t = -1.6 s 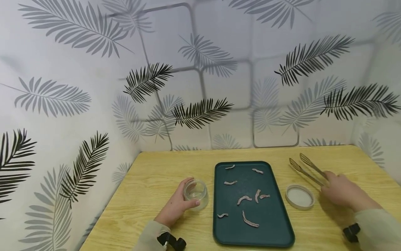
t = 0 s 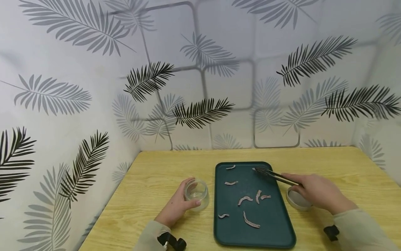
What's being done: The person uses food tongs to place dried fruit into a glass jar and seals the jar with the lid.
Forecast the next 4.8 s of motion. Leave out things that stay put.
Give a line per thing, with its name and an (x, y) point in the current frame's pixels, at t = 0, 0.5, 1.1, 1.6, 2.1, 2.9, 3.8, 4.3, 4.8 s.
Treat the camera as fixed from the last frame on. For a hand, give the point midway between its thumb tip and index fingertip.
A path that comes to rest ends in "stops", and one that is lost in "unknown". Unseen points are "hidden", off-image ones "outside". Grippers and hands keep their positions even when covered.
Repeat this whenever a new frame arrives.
metal food tongs: (279, 176) (267, 174) (240, 179) (226, 183) (220, 185) (245, 190) (265, 197) stops
dried fruit strip: (256, 169) (242, 167) (215, 173) (200, 177) hidden hidden hidden hidden hidden
right hand: (279, 178) (271, 177) (249, 182) (235, 184) (230, 185) (250, 187) (270, 194) stops

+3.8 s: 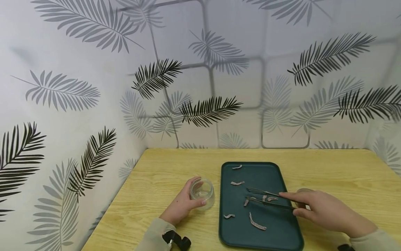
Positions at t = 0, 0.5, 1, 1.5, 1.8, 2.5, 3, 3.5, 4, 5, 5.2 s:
metal food tongs: (273, 199) (276, 200) (276, 200) (271, 195) (264, 190) (240, 184) (231, 184) (231, 185) (243, 188) (273, 209) (276, 214)
dried fruit strip: (249, 199) (249, 200) (247, 197) (241, 190) (233, 185) (210, 182) (202, 182) (202, 193) hidden hidden hidden
right hand: (278, 196) (281, 199) (281, 197) (277, 193) (270, 189) (248, 184) (240, 184) (240, 184) (250, 186) (280, 204) (283, 207)

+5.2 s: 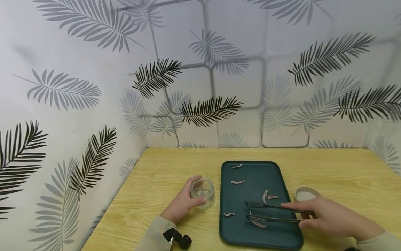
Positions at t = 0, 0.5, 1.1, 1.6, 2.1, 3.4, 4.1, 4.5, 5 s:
metal food tongs: (276, 213) (276, 217) (276, 215) (276, 209) (269, 200) (229, 183) (234, 185) (245, 193) (257, 206)
long dried fruit strip: (256, 223) (252, 219) (251, 217) (250, 208) (243, 195) (207, 182) (207, 187) hidden hidden
right hand: (283, 207) (284, 210) (284, 210) (282, 206) (276, 197) (237, 181) (242, 183) (252, 190) (263, 201)

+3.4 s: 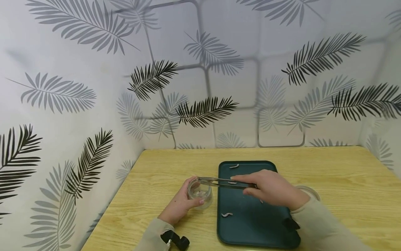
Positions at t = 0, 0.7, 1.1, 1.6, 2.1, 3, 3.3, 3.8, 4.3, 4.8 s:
metal food tongs: (226, 183) (230, 185) (241, 192) (254, 205) (253, 213) (248, 197) (242, 192) (232, 186) (225, 188) (238, 182)
dried fruit strip: (227, 215) (227, 215) (227, 215) (227, 215) (226, 214) (218, 196) (213, 189) (204, 184) hidden hidden
right hand: (234, 181) (238, 183) (248, 189) (260, 200) (262, 207) (256, 194) (251, 190) (241, 185) (234, 186) (244, 181)

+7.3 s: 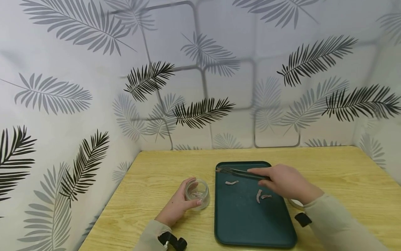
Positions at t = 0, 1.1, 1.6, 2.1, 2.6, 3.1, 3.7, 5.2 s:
metal food tongs: (244, 174) (224, 186) (239, 182) (253, 182) (257, 182) (259, 184) (256, 182) (228, 182)
right hand: (249, 174) (232, 184) (245, 181) (258, 181) (261, 182) (263, 184) (261, 182) (236, 181)

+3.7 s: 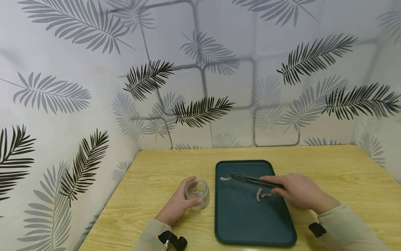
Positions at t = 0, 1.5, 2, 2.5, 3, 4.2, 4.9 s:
metal food tongs: (256, 181) (228, 181) (241, 181) (264, 187) (280, 194) (279, 196) (266, 189)
dried fruit strip: (258, 195) (258, 195) (258, 195) (258, 195) (258, 195) (253, 192) (239, 185)
dried fruit strip: (266, 195) (266, 195) (266, 195) (266, 195) (266, 195) (260, 194) (246, 187)
right hand: (261, 180) (236, 180) (248, 181) (267, 185) (283, 192) (283, 195) (272, 187)

